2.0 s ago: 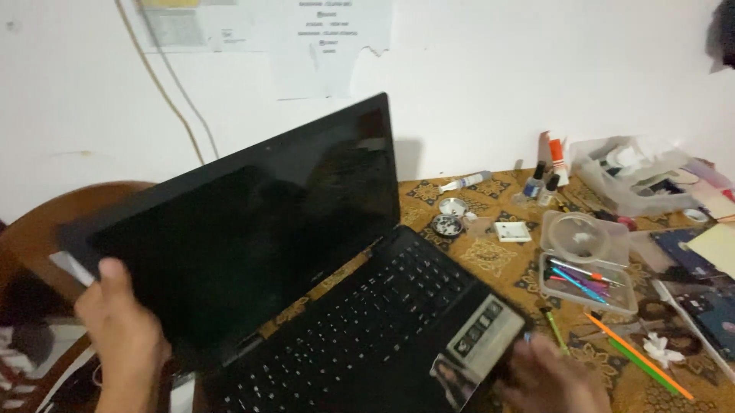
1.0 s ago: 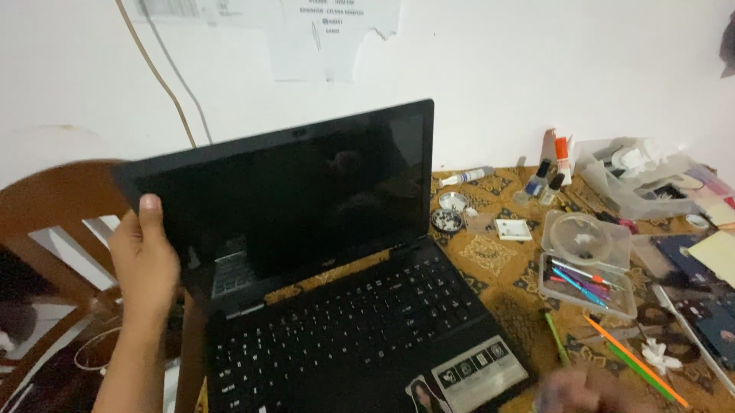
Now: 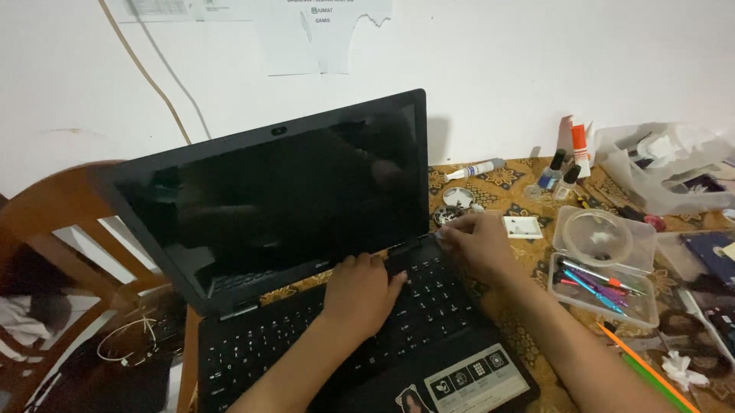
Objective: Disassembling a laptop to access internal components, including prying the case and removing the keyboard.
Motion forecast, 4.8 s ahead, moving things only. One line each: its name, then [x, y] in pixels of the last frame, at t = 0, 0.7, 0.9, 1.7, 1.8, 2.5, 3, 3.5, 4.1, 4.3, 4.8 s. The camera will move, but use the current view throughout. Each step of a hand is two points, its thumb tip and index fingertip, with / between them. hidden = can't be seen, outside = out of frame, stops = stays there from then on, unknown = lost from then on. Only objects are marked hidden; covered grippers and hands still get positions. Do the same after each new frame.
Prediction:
blue plastic pry pick: [440, 235] hidden hidden [540, 378] [542, 385] [510, 334] [477, 290] [446, 249] hidden hidden hidden
left hand: [403, 275]/[377, 268] [402, 273]/[384, 260] [397, 275]/[383, 259] outside/[483, 313] outside/[517, 341] [535, 398]/[518, 406] [548, 411]/outside [521, 408]/[515, 398] [526, 400]/[512, 388] [523, 403]/[514, 391] [523, 394]/[494, 359]
right hand: [443, 228]/[442, 226] [452, 242]/[449, 242] [460, 253]/[454, 251] [538, 376]/[528, 369] [542, 380]/[530, 374] [512, 332]/[504, 328] [480, 295]/[471, 286] [446, 248]/[444, 246] [442, 242]/[441, 237] [445, 245]/[442, 244] [442, 240]/[437, 240]

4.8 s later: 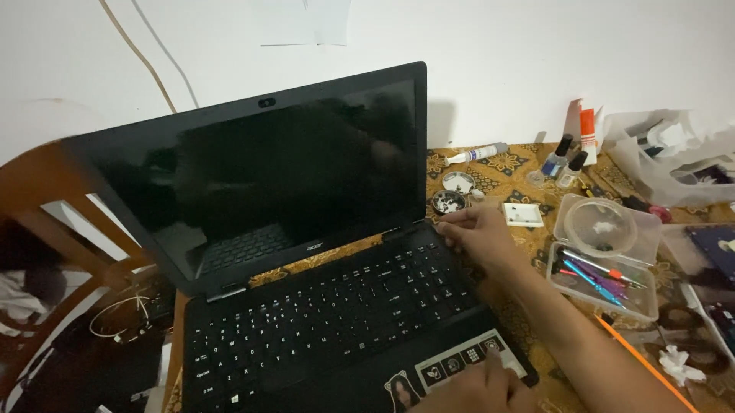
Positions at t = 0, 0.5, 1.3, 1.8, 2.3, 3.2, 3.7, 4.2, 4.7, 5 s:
black Acer laptop: [315, 257] [315, 257] [315, 257] [315, 257] [311, 263] [330, 268] [328, 272] [330, 275] [333, 280] [333, 282]
left hand: [519, 389]/[490, 352] [524, 406]/[516, 394] [538, 412]/[520, 389] [209, 255]/[185, 248] [130, 252]/[170, 246] [121, 219]/[165, 218] [113, 228]/[145, 253] [129, 229]/[163, 234] [162, 235]/[189, 239] [167, 232]/[203, 222]
right hand: [442, 229]/[437, 229] [445, 236]/[441, 234] [449, 236]/[444, 236] [475, 259]/[497, 278] [458, 302]/[482, 321] [501, 318]/[499, 362] [479, 278]/[470, 290] [475, 285]/[466, 292] [470, 305]/[462, 294] [476, 308]/[478, 284]

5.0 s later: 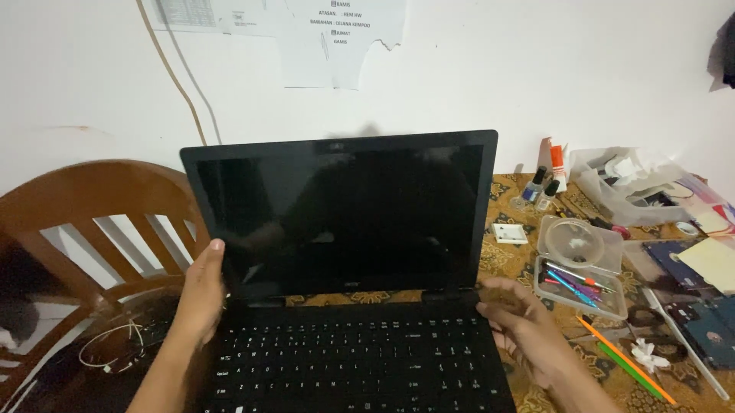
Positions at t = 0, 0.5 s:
black Acer laptop: [350, 293] [354, 309]
left hand: [218, 242]/[241, 236] [234, 244]/[235, 249]
right hand: [483, 308]/[483, 288] [491, 327]/[477, 315]

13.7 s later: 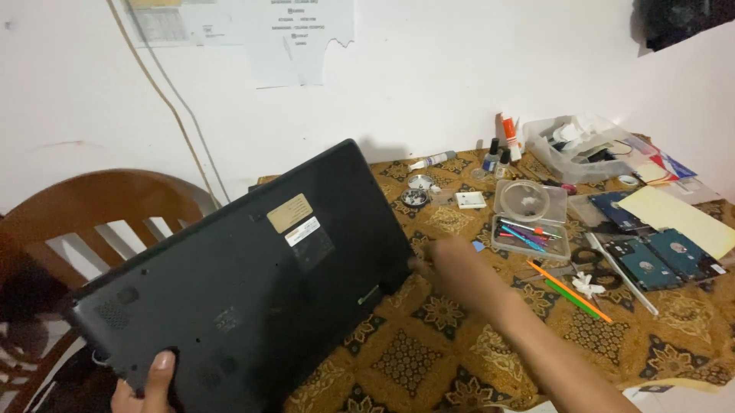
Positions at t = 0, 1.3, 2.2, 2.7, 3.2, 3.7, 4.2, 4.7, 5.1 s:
left hand: [163, 343]/[153, 349] [160, 349]/[158, 333] [163, 348]/[158, 336] [160, 346]/[135, 345] [158, 348]/[126, 353] [153, 355]/[137, 348] [153, 351]/[134, 348] [151, 351]/[131, 354] [151, 351]/[131, 355]
right hand: [416, 256]/[442, 279] [421, 264]/[430, 272] [422, 262]/[432, 277] [425, 272]/[417, 271] [420, 267]/[419, 261] [425, 266]/[422, 246] [432, 269]/[421, 248] [433, 268]/[429, 241] [432, 266]/[430, 245]

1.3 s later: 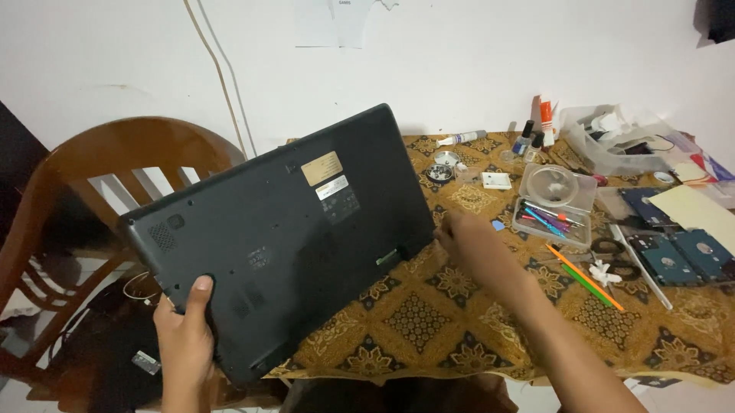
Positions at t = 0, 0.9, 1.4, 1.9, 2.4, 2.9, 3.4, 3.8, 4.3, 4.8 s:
black Acer laptop: [287, 241] [288, 245] [283, 246] [281, 245] [276, 243] stops
left hand: [201, 277]/[197, 265] [203, 276]/[197, 268] [199, 276]/[175, 275] [196, 279]/[166, 282] [192, 283]/[177, 278] [191, 281]/[173, 278] [188, 282]/[169, 283] [189, 282]/[169, 284] [189, 282]/[170, 280] [191, 280]/[169, 275]
right hand: [441, 234]/[449, 243] [443, 232]/[451, 247] [445, 241]/[437, 240] [441, 236]/[440, 231] [446, 236]/[444, 218] [451, 240]/[444, 219] [453, 239]/[452, 214] [452, 237]/[452, 218] [452, 241]/[449, 221] [452, 239]/[448, 225]

